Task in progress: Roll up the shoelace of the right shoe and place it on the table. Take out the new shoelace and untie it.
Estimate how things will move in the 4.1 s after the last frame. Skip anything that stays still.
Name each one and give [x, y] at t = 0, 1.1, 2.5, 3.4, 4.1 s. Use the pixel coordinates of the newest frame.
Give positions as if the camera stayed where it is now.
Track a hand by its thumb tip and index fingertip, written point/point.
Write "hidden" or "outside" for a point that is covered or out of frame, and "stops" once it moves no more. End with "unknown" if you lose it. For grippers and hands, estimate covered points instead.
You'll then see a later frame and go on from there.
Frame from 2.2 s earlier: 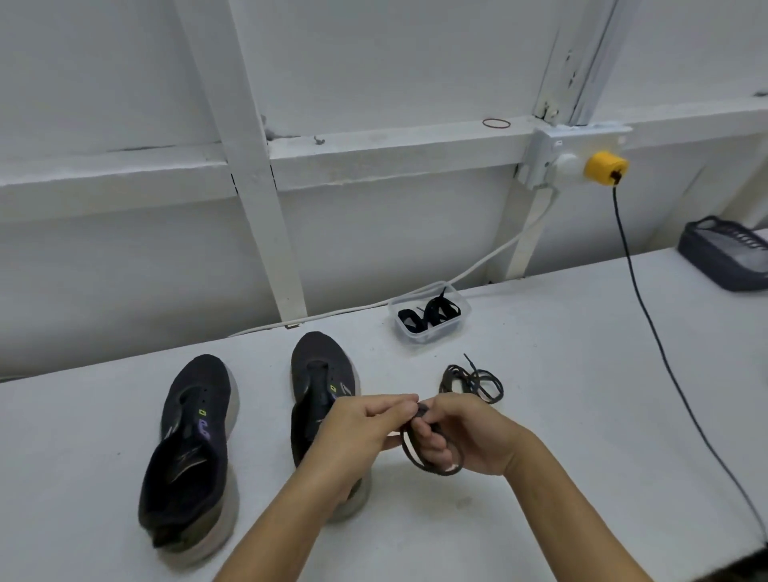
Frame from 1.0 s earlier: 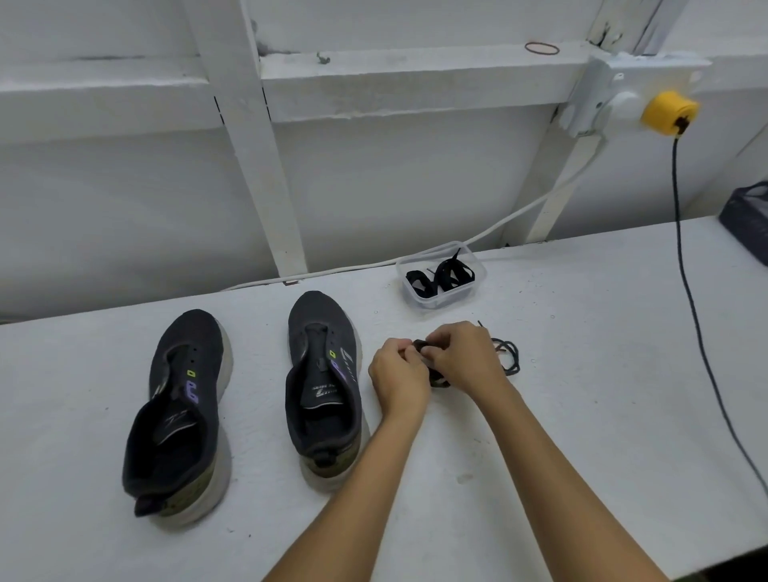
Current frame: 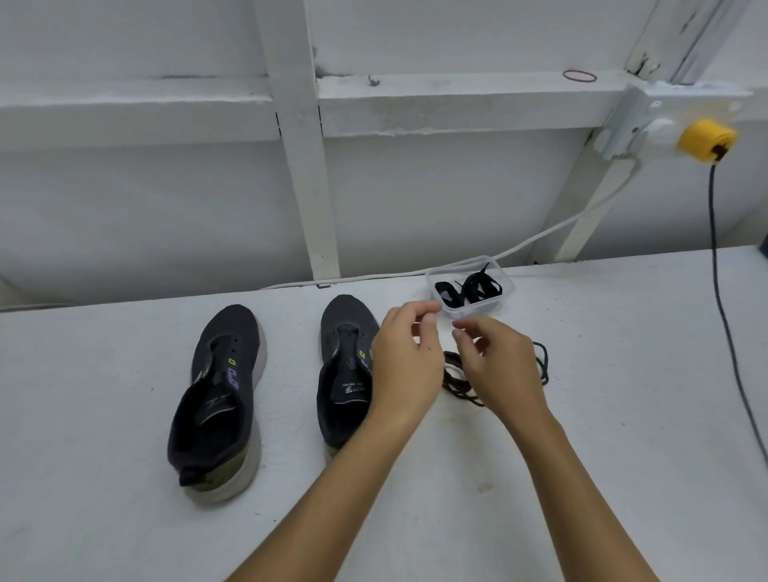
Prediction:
dark gray sneaker (left foot): [218, 398] [226, 413] [222, 421] stops
dark gray sneaker (right foot): [346, 378] [327, 414] [343, 415] stops
flat black shoelace: [449, 294] [449, 294] [449, 294] [450, 293] [295, 287]
flat black shoelace: [481, 286] [481, 286] [481, 286] [465, 296] [312, 283]
left hand: [426, 312]/[443, 303] [189, 392]/[205, 372] [351, 329]/[349, 314] [204, 344]/[212, 333] [203, 347]/[212, 333]
right hand: [460, 332]/[455, 325] [358, 384]/[351, 358] [447, 292]/[455, 280] [462, 291]/[453, 297] [314, 271]/[304, 271]

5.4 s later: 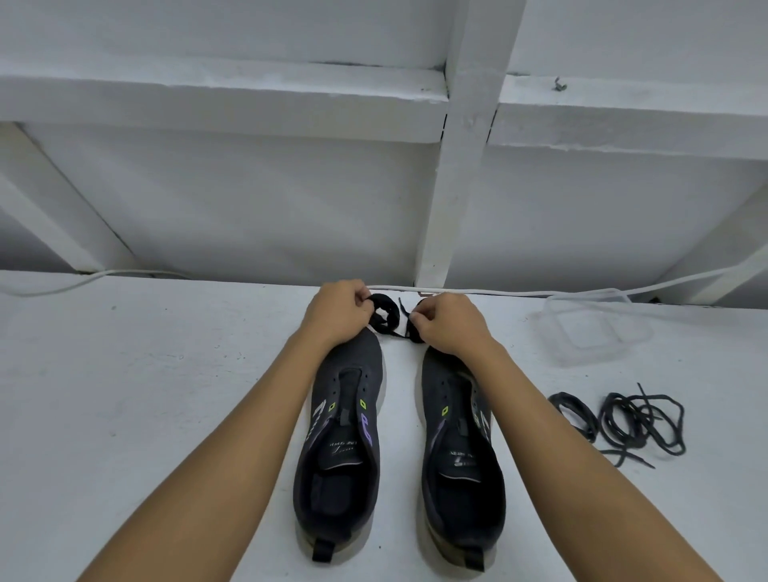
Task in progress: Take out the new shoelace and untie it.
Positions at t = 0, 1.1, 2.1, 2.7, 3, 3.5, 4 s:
flat black shoelace: [383, 313] [362, 289] [358, 310] [327, 326] [371, 335] [379, 362] [379, 345]
left hand: [368, 303]/[371, 302] [346, 249]/[358, 258] [367, 305]/[383, 291] [305, 289]/[302, 315] [373, 339]/[376, 347] [366, 337]/[373, 346] [363, 343]/[366, 352]
right hand: [417, 313]/[412, 318] [404, 260]/[403, 267] [377, 287]/[382, 315] [384, 316]/[384, 339] [387, 323]/[387, 346] [386, 336]/[391, 360] [398, 346]/[402, 371]

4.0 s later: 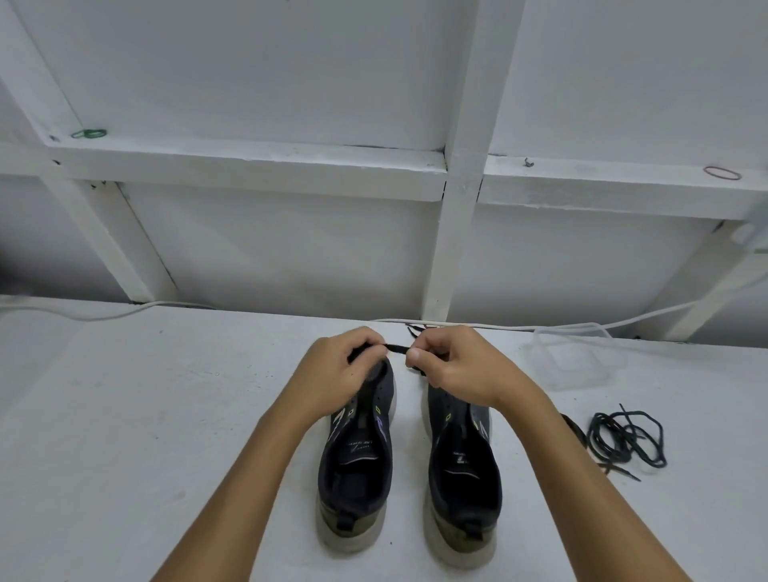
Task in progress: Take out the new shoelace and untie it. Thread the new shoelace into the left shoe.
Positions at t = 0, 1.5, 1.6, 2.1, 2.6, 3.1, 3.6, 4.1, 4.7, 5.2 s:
flat black shoelace: [395, 349] [356, 355] [364, 358] [371, 346] [352, 352] [336, 355] [332, 350] [327, 349] [349, 344] [351, 343]
left hand: [382, 349]/[384, 356] [287, 351]/[286, 349] [337, 366]/[340, 345] [349, 349]/[347, 356] [305, 350]/[309, 361] [269, 352]/[275, 364] [276, 357]/[280, 358] [293, 365]/[306, 344] [338, 395]/[345, 379] [356, 402]/[358, 385]
right hand: [409, 351]/[412, 370] [451, 368]/[441, 368] [434, 370]/[424, 373] [442, 360]/[438, 372] [443, 364]/[438, 368] [458, 376]/[450, 368] [428, 361]/[428, 384] [332, 392]/[325, 395] [352, 367]/[351, 385] [356, 368]/[356, 384]

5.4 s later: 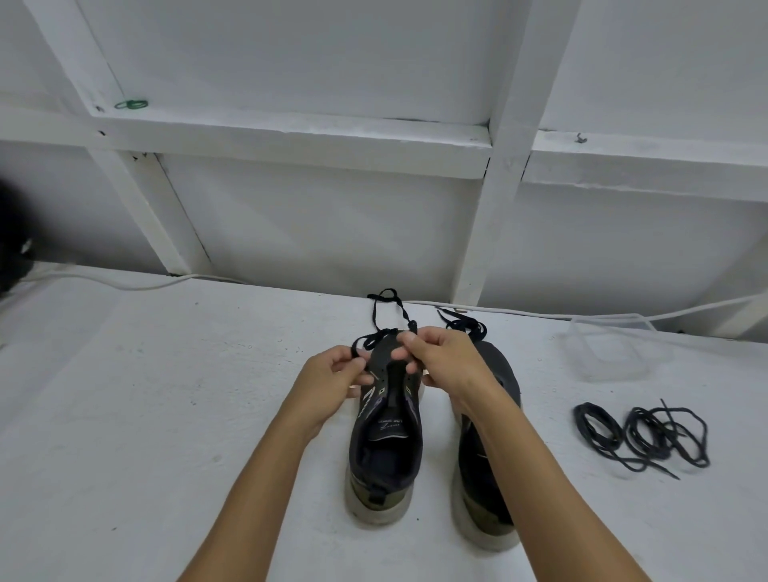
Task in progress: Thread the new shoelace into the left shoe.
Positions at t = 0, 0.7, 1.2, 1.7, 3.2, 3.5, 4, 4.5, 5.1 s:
flat black shoelace: [385, 324] [382, 333] [390, 328] [402, 326] [412, 329] [413, 330] [410, 331] stops
left hand: [359, 361]/[369, 359] [374, 366]/[372, 360] [384, 364]/[382, 351] [370, 371]/[390, 365] [387, 366]/[392, 364] [393, 369]/[400, 367] [399, 372]/[402, 367] [397, 369]/[401, 370] [387, 366]/[390, 370]
right hand: [403, 333]/[397, 345] [396, 353]/[400, 363] [406, 348]/[398, 355] [434, 347]/[426, 350] [418, 364]/[421, 359] [414, 366]/[418, 361] [419, 361]/[421, 358] [413, 366]/[418, 358] [393, 379]/[412, 372]

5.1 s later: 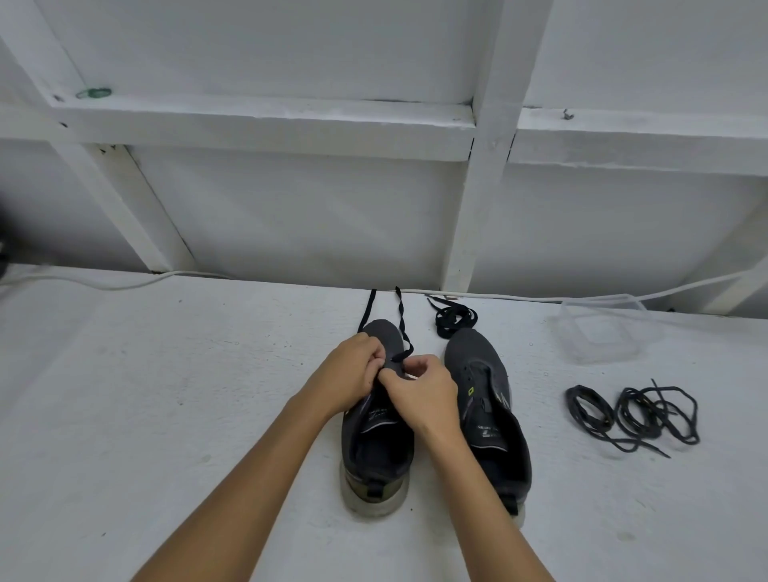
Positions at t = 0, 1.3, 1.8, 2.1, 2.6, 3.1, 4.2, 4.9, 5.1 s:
flat black shoelace: [396, 324] [388, 320] stops
left hand: [377, 358]/[380, 362] [376, 358]/[380, 356] [363, 356]/[367, 360] [374, 357]/[377, 359] [361, 324]/[365, 321] [367, 327]/[375, 321] [402, 365]/[382, 334] [406, 373]/[396, 337] [393, 372]/[387, 351]
right hand: [382, 370]/[402, 363] [402, 342]/[388, 344] [392, 350]/[380, 346] [390, 351]/[377, 348] [386, 338]/[380, 333] [383, 330]/[382, 331] [388, 324]/[380, 334] [391, 316]/[382, 323] [386, 310]/[376, 324]

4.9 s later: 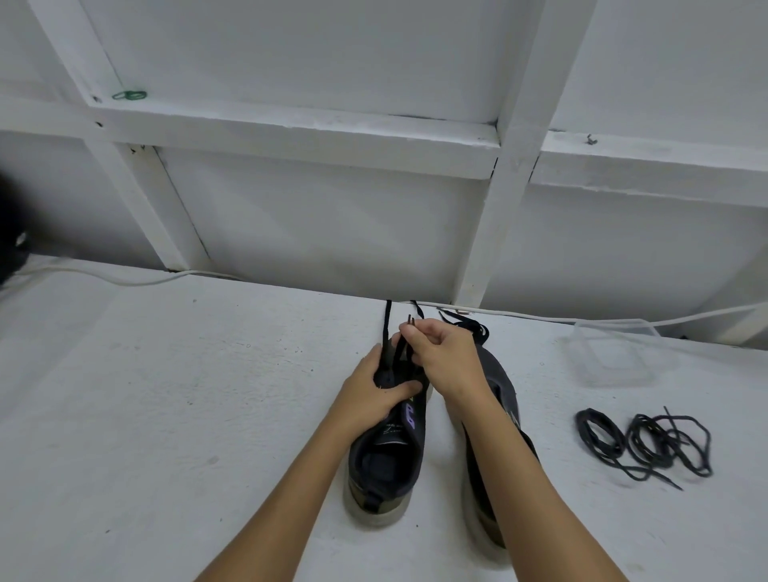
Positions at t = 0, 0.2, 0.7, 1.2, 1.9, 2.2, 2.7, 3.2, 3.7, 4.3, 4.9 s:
flat black shoelace: [404, 332] [401, 331] [408, 337] [404, 335] [407, 341] [406, 356] [416, 280] [414, 367] [408, 332] [412, 314] [418, 362]
left hand: [417, 385]/[409, 349] [404, 384]/[399, 362] [407, 383]/[396, 357] [404, 382]/[392, 362] [404, 384]/[392, 362] [407, 384]/[393, 361] [410, 384]/[384, 353] [405, 387]/[392, 365] [408, 384]/[390, 361] [408, 385]/[382, 357] [392, 362]/[389, 367]
right hand: [406, 328]/[397, 334] [403, 322]/[392, 335] [426, 354]/[418, 362] [399, 327]/[408, 355] [428, 335]/[446, 346] [405, 376]/[422, 401] [428, 214]/[411, 238] [426, 356]/[442, 372] [388, 298]/[416, 327] [401, 278]/[425, 309] [439, 340]/[463, 366]

